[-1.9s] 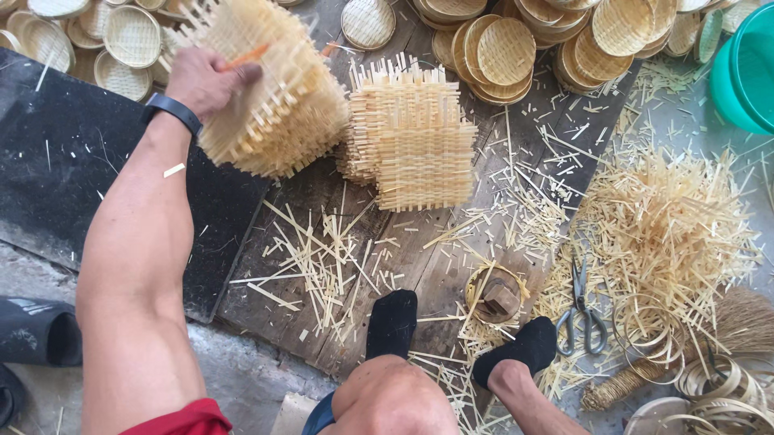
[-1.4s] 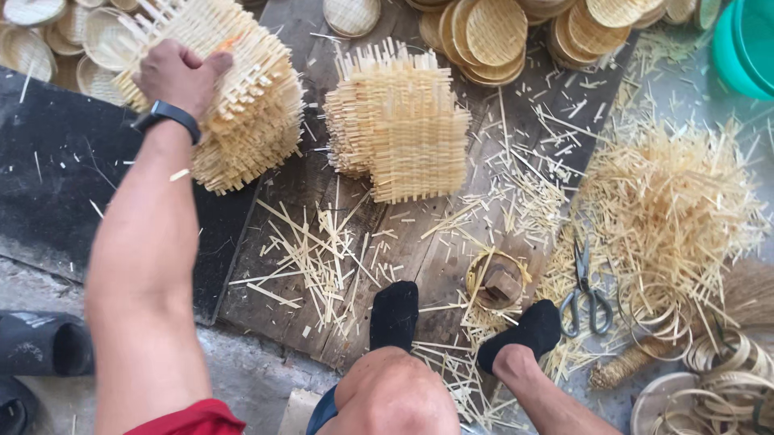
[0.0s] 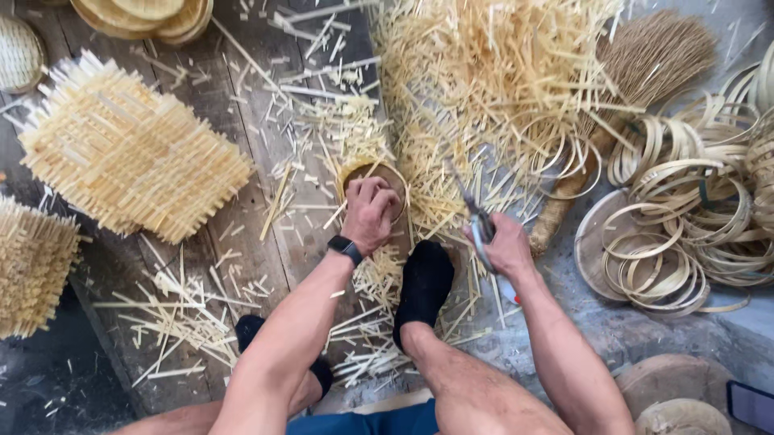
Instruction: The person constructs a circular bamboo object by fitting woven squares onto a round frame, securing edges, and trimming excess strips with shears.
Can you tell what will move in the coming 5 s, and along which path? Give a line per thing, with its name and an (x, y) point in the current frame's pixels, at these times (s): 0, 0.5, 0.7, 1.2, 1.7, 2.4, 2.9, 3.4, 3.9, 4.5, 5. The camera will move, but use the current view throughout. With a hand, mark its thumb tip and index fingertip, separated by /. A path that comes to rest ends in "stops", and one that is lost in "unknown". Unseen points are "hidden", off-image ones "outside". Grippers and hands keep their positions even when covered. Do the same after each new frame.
metal shears: (474, 215) (443, 200) (443, 198) (440, 193) (446, 197) (434, 194) (443, 196) (440, 195) (442, 199) (475, 175) (475, 175)
round wooden mold with block handle: (375, 191) (378, 194) (379, 198) (382, 202) (379, 199) (382, 204) (380, 203) (379, 203) (386, 205) (391, 220) (387, 211)
round woven bamboo dish: (370, 185) (374, 186) (378, 189) (381, 199) (379, 198) (381, 203) (380, 202) (379, 202) (385, 205) (390, 216) (387, 211)
left hand: (391, 204)/(397, 193) (389, 210)/(372, 179) (389, 210)/(377, 178) (380, 216)/(381, 188) (390, 215)/(388, 190) (394, 216)/(376, 183) (380, 223)/(381, 189) (388, 224)/(396, 192) (380, 226)/(405, 206) (375, 203)/(371, 194) (366, 195)/(362, 193)
right hand: (462, 234)/(488, 229) (458, 207)/(473, 203) (453, 209)/(472, 199) (462, 200)/(474, 196) (465, 202)/(479, 198) (456, 202)/(471, 196) (464, 202)/(477, 196) (455, 207)/(476, 196) (453, 210)/(478, 205) (416, 200)/(416, 196) (416, 206)/(417, 211)

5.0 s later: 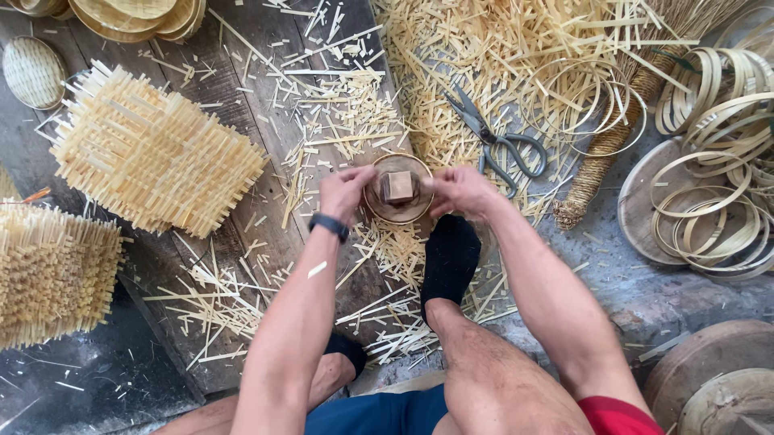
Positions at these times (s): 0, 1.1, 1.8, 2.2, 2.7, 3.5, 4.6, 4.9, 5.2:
round wooden mold with block handle: (398, 188) (425, 201) (423, 199) (372, 187) (362, 174) hidden hidden hidden hidden
round woven bamboo dish: (398, 188) (385, 196) outside stops
woven bamboo piece: (197, 169) (197, 169) (197, 169) (197, 169) (178, 162) (359, 171) (362, 180) (346, 184) (346, 184)
thin bamboo ring: hidden hidden hidden hidden hidden (590, 85) (590, 85) (602, 88) (544, 105)
left hand: (373, 175)/(371, 172) (339, 177)/(347, 173) (224, 118)/(257, 131) (335, 189)/(322, 172) (215, 210)/(180, 170) (334, 197)/(307, 179) (337, 197)/(323, 186) (321, 194)/(282, 179) (350, 193)/(335, 171)
right hand: (426, 181)/(428, 186) (440, 205)/(435, 198) (439, 203)/(428, 195) (389, 195)/(388, 192) (408, 190)/(403, 192) (396, 180)/(400, 170) (484, 147)/(494, 136) (601, 127)/(601, 122) (544, 135)/(542, 128)

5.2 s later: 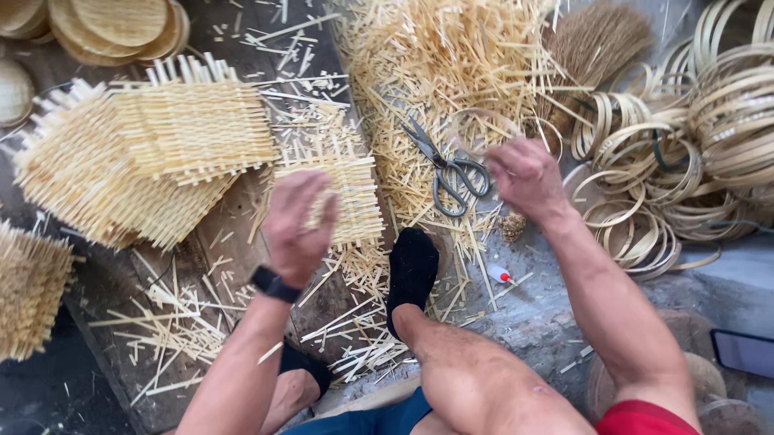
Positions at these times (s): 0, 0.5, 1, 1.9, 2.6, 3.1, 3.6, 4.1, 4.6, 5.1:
woven bamboo piece: (333, 199) (333, 199) (333, 199) (333, 199) (333, 199) (333, 199) (333, 199) (331, 196) (352, 183) (342, 196)
thin bamboo ring: (486, 143) (372, 275) (368, 256) (337, 217) (362, 217) (345, 219) (354, 203) (345, 197) (367, 182) (363, 190)
left hand: (336, 199)/(325, 178) (271, 201)/(306, 254) (258, 211)/(298, 245) (284, 208)/(277, 229) (284, 197)/(296, 226) (304, 201)/(294, 223) (310, 212)/(304, 199) (304, 204)/(303, 202) (325, 195)/(316, 200) (311, 202)/(310, 198)
right hand: (490, 160)/(488, 154) (320, 272)/(303, 266) (301, 246)/(292, 230) (333, 202)/(359, 234) (355, 182)/(357, 209) (345, 193)/(365, 218) (373, 194)/(376, 185) (371, 192)/(375, 185) (388, 185)/(398, 182) (381, 193)/(393, 178)

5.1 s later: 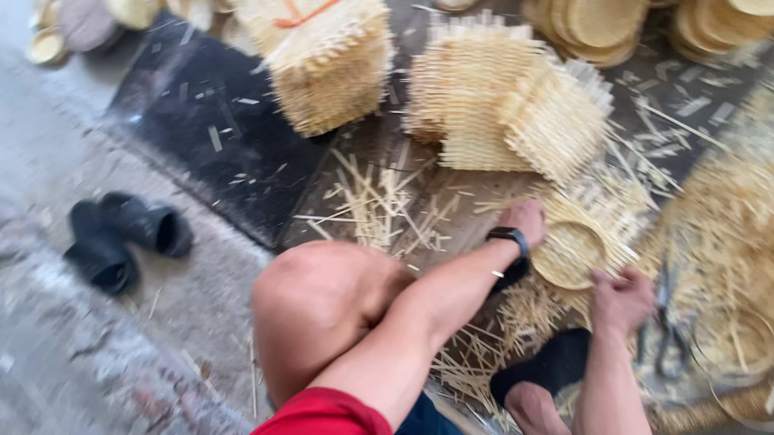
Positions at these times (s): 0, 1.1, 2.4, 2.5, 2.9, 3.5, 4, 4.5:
metal shears: (664, 312) (664, 312) (664, 312) (664, 312) (664, 312) (640, 322) (637, 302) (634, 297)
round wooden mold with block handle: hidden hidden hidden hidden (580, 264) (609, 248) (594, 260) (612, 257)
woven bamboo piece: (573, 244) (602, 256) (616, 250) (615, 255) (642, 280) (710, 251) (677, 255) (707, 257)
thin bamboo ring: (567, 254) (561, 263) (566, 254) (565, 255) (579, 265) (609, 248) (595, 259) (612, 257)
left hand: (538, 222)/(538, 219) (543, 237)/(540, 229) (585, 228)/(573, 231) (587, 232)/(580, 226) (559, 284)/(566, 287) (597, 265)/(624, 256) (577, 262)/(615, 245) (604, 275)/(629, 251)
right hand: (596, 273)/(618, 274) (590, 278)/(597, 279) (612, 262)/(608, 270) (667, 276)/(657, 287) (709, 388)/(712, 397) (617, 349)/(630, 348) (624, 320)/(660, 323) (637, 321)/(663, 326)

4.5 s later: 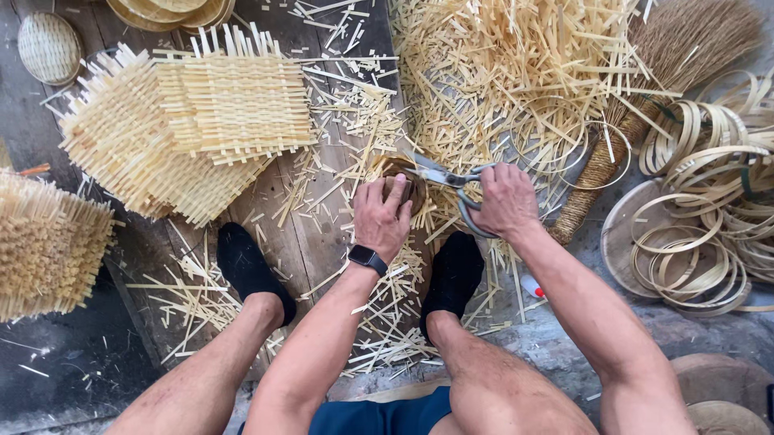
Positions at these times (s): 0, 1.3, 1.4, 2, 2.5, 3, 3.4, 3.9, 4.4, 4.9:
metal shears: (457, 180) (459, 184) (455, 182) (461, 185) (449, 184) (445, 186) (449, 187) (452, 189) (460, 192) (495, 167)
round wooden mold with block handle: (397, 185) (396, 190) (400, 193) (394, 191) (392, 197) (391, 196) (392, 200) (396, 204) (403, 203) (406, 202)
woven bamboo piece: (394, 181) (393, 186) (398, 189) (394, 188) (392, 193) (391, 194) (392, 198) (396, 203) (403, 201) (406, 202)
thin bamboo ring: (397, 185) (396, 190) (400, 193) (394, 191) (392, 197) (391, 196) (392, 200) (396, 204) (403, 203) (406, 202)
left hand: (407, 201)/(401, 170) (401, 209)/(394, 181) (400, 212)/(402, 183) (405, 215)/(400, 188) (398, 212)/(388, 183) (404, 207)/(395, 181) (396, 212)/(400, 185) (393, 220)/(413, 209) (401, 213)/(416, 196) (404, 198)/(390, 168)
right hand: (475, 197)/(494, 183) (478, 198)/(498, 183) (481, 196)/(495, 186) (478, 193)/(502, 187) (487, 201)/(497, 180) (467, 204)/(490, 182) (470, 202)/(493, 183) (468, 209)/(498, 189) (470, 211)/(503, 195) (499, 197)/(524, 177)

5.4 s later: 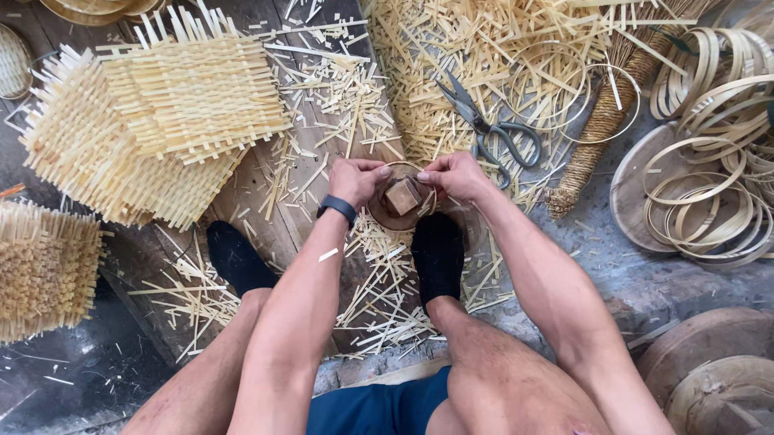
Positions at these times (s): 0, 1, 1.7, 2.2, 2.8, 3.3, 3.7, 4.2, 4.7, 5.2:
round wooden mold with block handle: (402, 198) (392, 188) (396, 205) (361, 204) (346, 207) (343, 206) (340, 209) (330, 227) hidden hidden
woven bamboo piece: (402, 193) (387, 185) (327, 184) hidden hidden hidden hidden hidden hidden hidden
thin bamboo ring: (402, 193) (387, 185) (327, 184) hidden hidden hidden hidden hidden hidden hidden
woven bamboo square: (212, 91) (212, 91) (212, 91) (212, 91) (209, 93) (161, 157) (140, 206) (289, 154) (372, 182) (373, 181)
woven bamboo square: (172, 104) (172, 104) (172, 104) (172, 104) (172, 104) (157, 168) (202, 166) stops
left hand: (387, 171)/(382, 166) (379, 197)/(376, 181) (289, 144)/(299, 139) (352, 183)/(361, 181) (246, 141)/(253, 144) (190, 212)/(203, 213) (152, 242)/(162, 244) (280, 232)/(274, 216) (341, 193)/(334, 182) (343, 192)/(335, 182)
right hand: (420, 175)/(425, 177) (411, 195)/(421, 182) (426, 194)/(415, 205) (407, 185)/(388, 198) (383, 194)/(388, 195) (384, 195)/(390, 197) (390, 195)/(395, 197) (422, 165)/(411, 166) (398, 185)/(403, 171) (398, 181)/(409, 173)

